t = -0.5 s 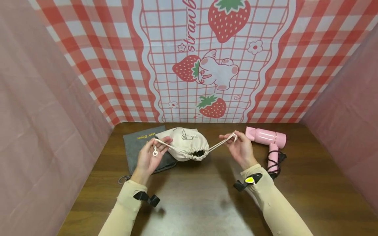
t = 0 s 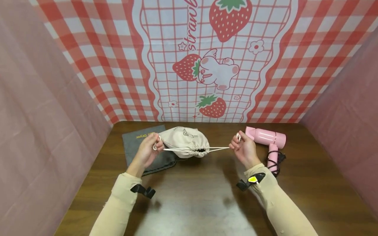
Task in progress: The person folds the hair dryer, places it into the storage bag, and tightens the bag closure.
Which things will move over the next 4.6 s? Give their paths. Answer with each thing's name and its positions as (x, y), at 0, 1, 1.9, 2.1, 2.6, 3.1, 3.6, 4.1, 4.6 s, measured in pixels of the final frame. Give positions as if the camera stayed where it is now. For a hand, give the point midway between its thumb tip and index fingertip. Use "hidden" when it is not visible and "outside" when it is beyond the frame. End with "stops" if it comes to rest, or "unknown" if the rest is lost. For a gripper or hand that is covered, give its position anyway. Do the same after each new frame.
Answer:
cream drawstring bag: (186, 142) (195, 138) (218, 147) (221, 151) (215, 150) (213, 139) stops
left hand: (162, 136) (176, 109) (195, 129) (199, 138) (191, 137) (191, 136) (190, 146) (193, 148) (194, 153)
right hand: (242, 135) (254, 142) (276, 154) (272, 163) (255, 165) (260, 145) (260, 144) (254, 148) (253, 151)

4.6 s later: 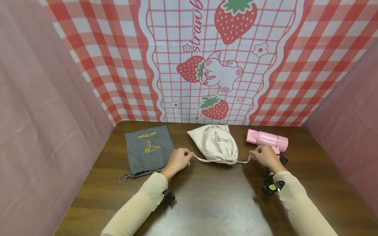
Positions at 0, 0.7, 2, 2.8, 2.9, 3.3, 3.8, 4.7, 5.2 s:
pink folding hair dryer: (272, 143) (272, 143) (272, 143) (270, 145) (269, 145) (266, 146) (264, 145) (255, 143) (251, 141)
left hand: (196, 154) (204, 147) (250, 137) (260, 146) (260, 146) (257, 145) (253, 139) (248, 141) (243, 138)
right hand: (255, 154) (256, 154) (280, 151) (274, 159) (274, 158) (272, 159) (270, 159) (264, 158) (266, 151)

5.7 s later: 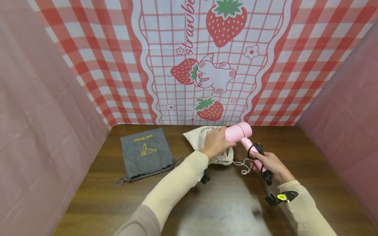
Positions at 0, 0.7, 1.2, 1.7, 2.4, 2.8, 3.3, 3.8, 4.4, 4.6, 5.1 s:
pink folding hair dryer: (240, 138) (227, 137) (217, 140) (207, 142) (198, 147) (197, 149) (194, 155) (191, 158) stops
left hand: (234, 136) (221, 137) (212, 140) (202, 143) (193, 151) (192, 151) (193, 149) (195, 152) (194, 149) stops
right hand: (253, 155) (242, 155) (234, 156) (226, 157) (219, 162) (220, 164) (219, 167) (218, 169) (217, 169) (215, 169) (209, 165)

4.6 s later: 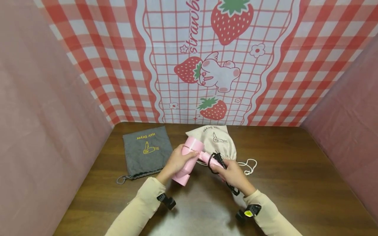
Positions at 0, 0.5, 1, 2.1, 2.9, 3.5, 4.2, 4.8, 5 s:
right hand: (218, 169) (212, 165) (211, 165) (210, 162) (208, 161) (209, 161) (209, 161) (213, 161) (214, 160)

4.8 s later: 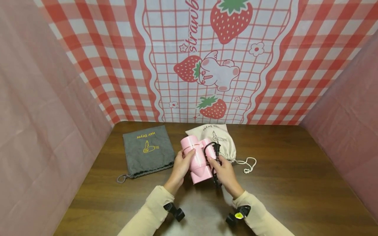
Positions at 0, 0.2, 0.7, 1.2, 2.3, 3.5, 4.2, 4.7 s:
pink folding hair dryer: (198, 158) (199, 158) (201, 158) (202, 159) (203, 160) (203, 162) (202, 163) (198, 166)
left hand: (194, 148) (194, 148) (190, 149) (183, 151) (158, 149) (155, 167) (162, 160) (169, 156)

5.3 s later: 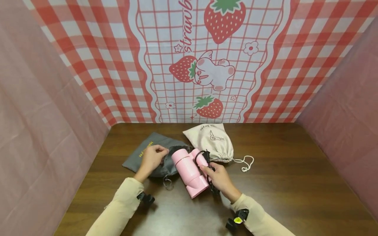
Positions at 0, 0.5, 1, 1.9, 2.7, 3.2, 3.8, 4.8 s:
pink folding hair dryer: (191, 171) (191, 175) (189, 178) (187, 179) (186, 181) (187, 180) (186, 176) (181, 181)
gray drawstring bag: (157, 155) (160, 158) (160, 160) (160, 161) (172, 153) (173, 153) (169, 154) (168, 153)
left hand: (172, 151) (177, 156) (181, 154) (187, 155) (186, 163) (177, 169) (181, 171) (193, 162)
right hand: (207, 169) (205, 172) (203, 173) (197, 174) (196, 174) (200, 180) (197, 172) (188, 169)

